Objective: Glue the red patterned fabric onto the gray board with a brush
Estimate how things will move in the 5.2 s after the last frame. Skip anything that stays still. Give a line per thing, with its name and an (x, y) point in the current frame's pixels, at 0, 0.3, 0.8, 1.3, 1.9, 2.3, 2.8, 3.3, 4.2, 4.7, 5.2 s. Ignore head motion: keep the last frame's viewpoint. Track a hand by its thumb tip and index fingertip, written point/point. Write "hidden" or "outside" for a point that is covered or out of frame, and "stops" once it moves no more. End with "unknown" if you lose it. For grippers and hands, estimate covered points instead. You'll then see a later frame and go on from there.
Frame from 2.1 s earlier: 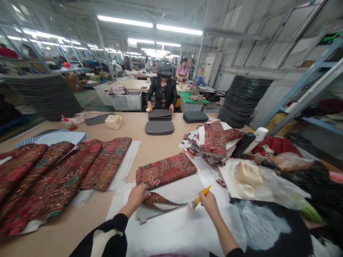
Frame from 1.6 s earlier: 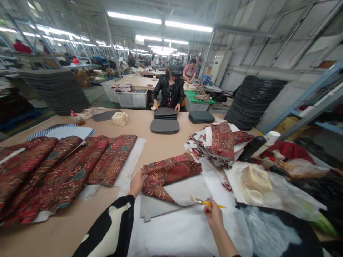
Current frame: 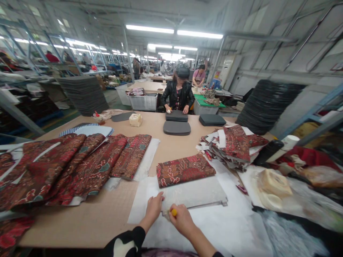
yellow-handled glue brush: (172, 213) (195, 200) (210, 199) (233, 198) (223, 201) (197, 203) (174, 207) (174, 213) (210, 198) (226, 197) (230, 195)
red patterned fabric piece with gray backing: (191, 195) (191, 195) (191, 195) (195, 191) (187, 170) stops
left hand: (161, 199)/(163, 193) (162, 207)/(165, 206) (163, 203)/(165, 208) (165, 189)/(167, 192) (160, 171)/(160, 171) (162, 181)/(164, 178) (161, 198)/(164, 194) (161, 197)/(164, 192) (163, 205)/(166, 206) (165, 203)/(167, 207) (165, 202)/(167, 204)
right hand: (172, 212)/(171, 213) (197, 198)/(195, 200) (210, 198)/(208, 199) (230, 194)/(231, 198) (222, 194)/(224, 202) (200, 202)/(198, 202) (177, 207)/(175, 206) (173, 212)/(171, 213) (207, 196)/(205, 198) (222, 195)/(220, 196) (229, 192)/(230, 194)

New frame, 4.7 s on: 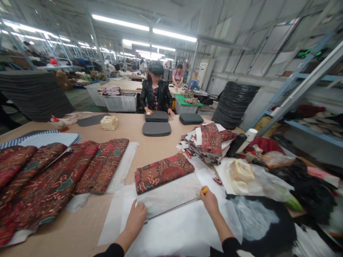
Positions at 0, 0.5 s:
right hand: (199, 191)/(198, 192) (206, 187)/(206, 188)

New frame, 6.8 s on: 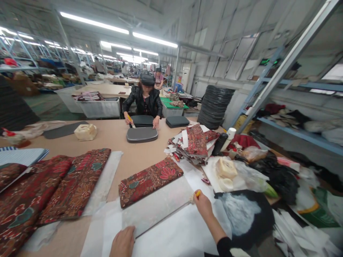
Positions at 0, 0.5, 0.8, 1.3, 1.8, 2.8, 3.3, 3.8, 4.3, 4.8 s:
yellow-handled glue brush: (196, 196) (183, 203) (157, 220) (144, 235) (142, 231) (171, 211) (158, 217) (158, 222) (163, 214) (143, 229)
red patterned fabric piece with gray backing: (158, 207) (158, 207) (158, 207) (158, 207) (158, 207) (158, 207) (159, 205) (153, 189) (151, 180) (152, 180)
left hand: (131, 236)/(134, 229) (127, 231)/(130, 224) (126, 227)/(130, 218) (124, 222)/(128, 216) (126, 226)/(130, 220) (130, 222)/(132, 222) (131, 227)/(133, 231) (129, 193)/(131, 193) (122, 196)/(126, 190) (124, 228)/(129, 218)
right hand: (195, 193)/(194, 195) (182, 200)/(181, 203) (157, 221)/(155, 222) (139, 238)/(137, 240) (140, 231)/(138, 233) (169, 207)/(168, 214) (159, 216)/(157, 218) (163, 208)/(162, 210) (165, 213)/(164, 214) (146, 231)/(142, 230)

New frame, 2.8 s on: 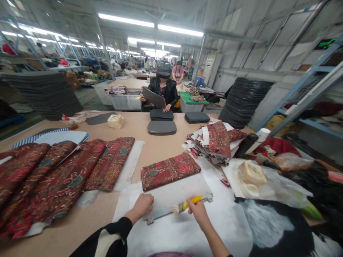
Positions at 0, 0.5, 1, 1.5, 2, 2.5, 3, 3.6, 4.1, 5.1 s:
yellow-handled glue brush: (189, 203) (176, 206) (175, 211) (181, 205) (162, 213) (161, 222) (172, 210) (210, 195) (212, 192) (210, 197)
red patterned fabric piece with gray backing: (176, 197) (176, 196) (171, 180) (169, 171) stops
red patterned fabric piece with gray backing: hidden hidden (173, 198) (173, 198) (173, 198) (173, 198) (173, 198) (173, 198) (178, 194) (176, 190)
left hand: (150, 205)/(152, 205) (151, 209)/(152, 212) (149, 179)/(151, 180) (145, 181)/(147, 176) (145, 208)/(149, 201) (144, 205)/(148, 200) (147, 214)/(152, 211) (149, 211)/(151, 215) (152, 196)/(153, 199) (154, 187)/(157, 187)
right hand: (186, 199)/(185, 205) (177, 206)/(175, 207) (180, 199)/(179, 200) (183, 204)/(181, 205) (164, 215)/(161, 213) (158, 220)/(156, 222) (175, 209)/(173, 210) (207, 193)/(206, 195) (212, 190)/(213, 192) (207, 196)/(206, 198)

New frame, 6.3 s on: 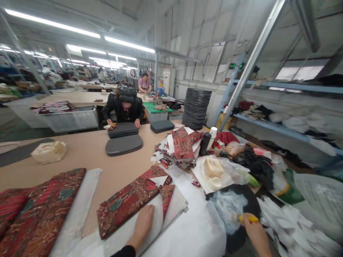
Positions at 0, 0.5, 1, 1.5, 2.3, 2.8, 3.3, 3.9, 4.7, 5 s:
yellow-handled glue brush: (245, 218) (245, 214) (210, 217) (172, 221) (190, 201) (183, 208) outside outside (145, 243) (173, 215)
left hand: (150, 212)/(155, 207) (161, 199)/(166, 191) outside/(126, 249) outside outside outside outside/(113, 251) outside/(112, 249) outside outside
right hand: (245, 224)/(244, 223) (243, 211)/(242, 211) unknown

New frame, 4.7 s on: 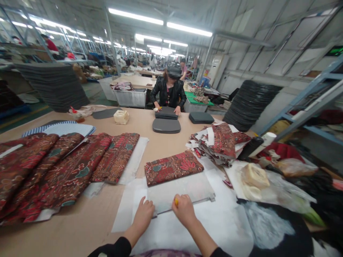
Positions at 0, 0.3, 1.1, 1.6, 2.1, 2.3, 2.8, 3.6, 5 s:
yellow-handled glue brush: (176, 203) (202, 196) (182, 200) (179, 208) (186, 200) (202, 197) (174, 205) (161, 212) (213, 192)
red patterned fabric piece with gray backing: (180, 193) (180, 193) (177, 185) (176, 187) (174, 168) stops
left hand: (151, 208)/(153, 211) (152, 205)/(154, 209) (155, 173)/(156, 173) (157, 172)/(158, 171) (153, 168)/(153, 166) (160, 196)/(161, 196) (152, 204)/(155, 201) (150, 200)/(153, 195) (156, 193)/(156, 196)
right hand: (173, 202)/(173, 204) (199, 195)/(198, 198) (187, 195)/(183, 188) (182, 201)/(181, 193) (189, 199)/(188, 199) (201, 196)/(201, 197) (175, 206)/(173, 206) (160, 211)/(158, 212) (214, 190)/(214, 192)

